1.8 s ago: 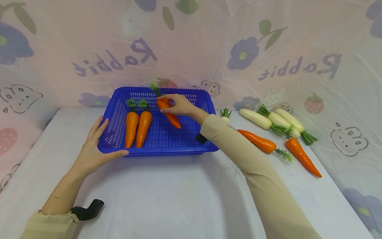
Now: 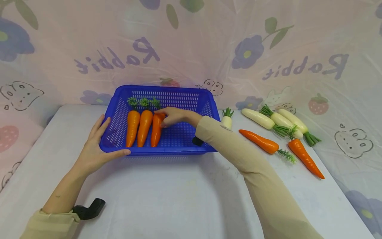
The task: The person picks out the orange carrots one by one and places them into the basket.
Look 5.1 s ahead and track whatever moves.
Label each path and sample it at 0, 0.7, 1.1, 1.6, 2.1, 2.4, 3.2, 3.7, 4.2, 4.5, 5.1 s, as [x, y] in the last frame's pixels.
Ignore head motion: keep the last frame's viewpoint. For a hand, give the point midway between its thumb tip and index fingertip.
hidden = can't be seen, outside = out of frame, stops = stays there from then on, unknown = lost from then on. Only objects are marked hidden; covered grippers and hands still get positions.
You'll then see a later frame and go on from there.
right hand: [159, 119] [163, 116] [169, 107] [177, 101] [193, 99] [204, 98] [223, 102] [235, 108] [242, 117] [246, 125] [250, 143]

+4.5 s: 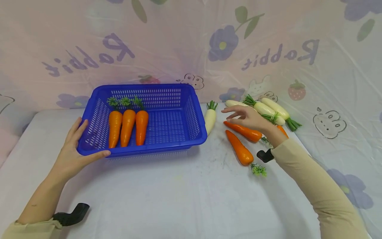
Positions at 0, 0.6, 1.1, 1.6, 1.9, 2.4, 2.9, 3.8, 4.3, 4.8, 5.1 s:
orange carrot with green top: [240, 149] [240, 149] [243, 149] [244, 150] [237, 151] [236, 153] [237, 155] [234, 159] [233, 150] [229, 137] [218, 128]
right hand: [228, 117] [233, 134] [237, 143] [242, 147] [238, 150] [230, 154] [225, 153] [225, 152] [228, 143] [226, 127] [220, 116]

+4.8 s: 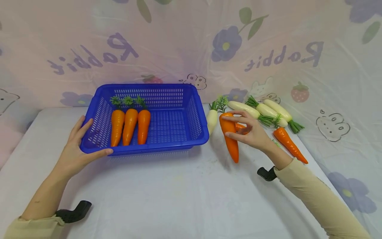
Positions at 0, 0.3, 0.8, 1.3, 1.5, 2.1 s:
orange carrot with green top: [230, 136] [224, 128] [211, 120] [196, 113] [191, 109] [169, 101]
right hand: [228, 128] [222, 116] [207, 105] [190, 97] [185, 95] [161, 89]

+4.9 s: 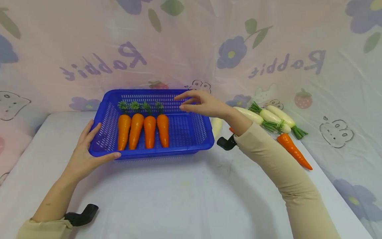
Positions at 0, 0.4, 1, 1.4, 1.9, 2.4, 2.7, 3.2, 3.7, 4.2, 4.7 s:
orange carrot with green top: [232, 129] [232, 129] [232, 129] [232, 129] [232, 129] [232, 129] [232, 129] [250, 136] [250, 137] [248, 135] [253, 146]
right hand: [179, 105] [190, 106] [206, 111] [218, 114] [229, 125] [235, 131] [245, 133] [254, 136] [261, 139] [259, 132] [252, 136]

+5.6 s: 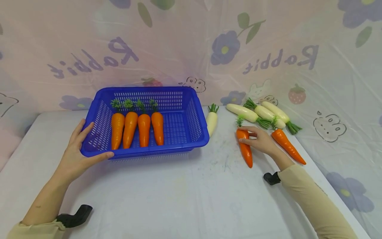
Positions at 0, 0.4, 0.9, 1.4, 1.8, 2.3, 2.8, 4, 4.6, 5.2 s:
orange carrot with green top: [245, 147] [244, 145] [241, 138] [236, 130] [227, 119] [210, 112] [194, 102] [172, 101] [169, 107] [171, 119]
right hand: [242, 135] [240, 134] [238, 127] [234, 119] [224, 107] [207, 96] [191, 86] [168, 87] [165, 94] [166, 109]

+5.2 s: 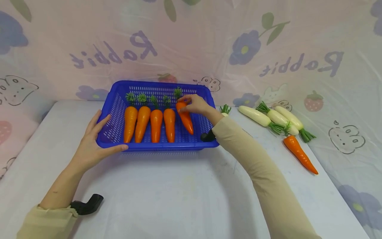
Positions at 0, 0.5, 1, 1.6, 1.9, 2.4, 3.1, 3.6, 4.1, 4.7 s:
orange carrot with green top: [185, 117] [185, 122] [181, 125] stops
right hand: [179, 106] [179, 113] [179, 114] [179, 106] [180, 99] [187, 93] [203, 97] [213, 103] [222, 110] [232, 118]

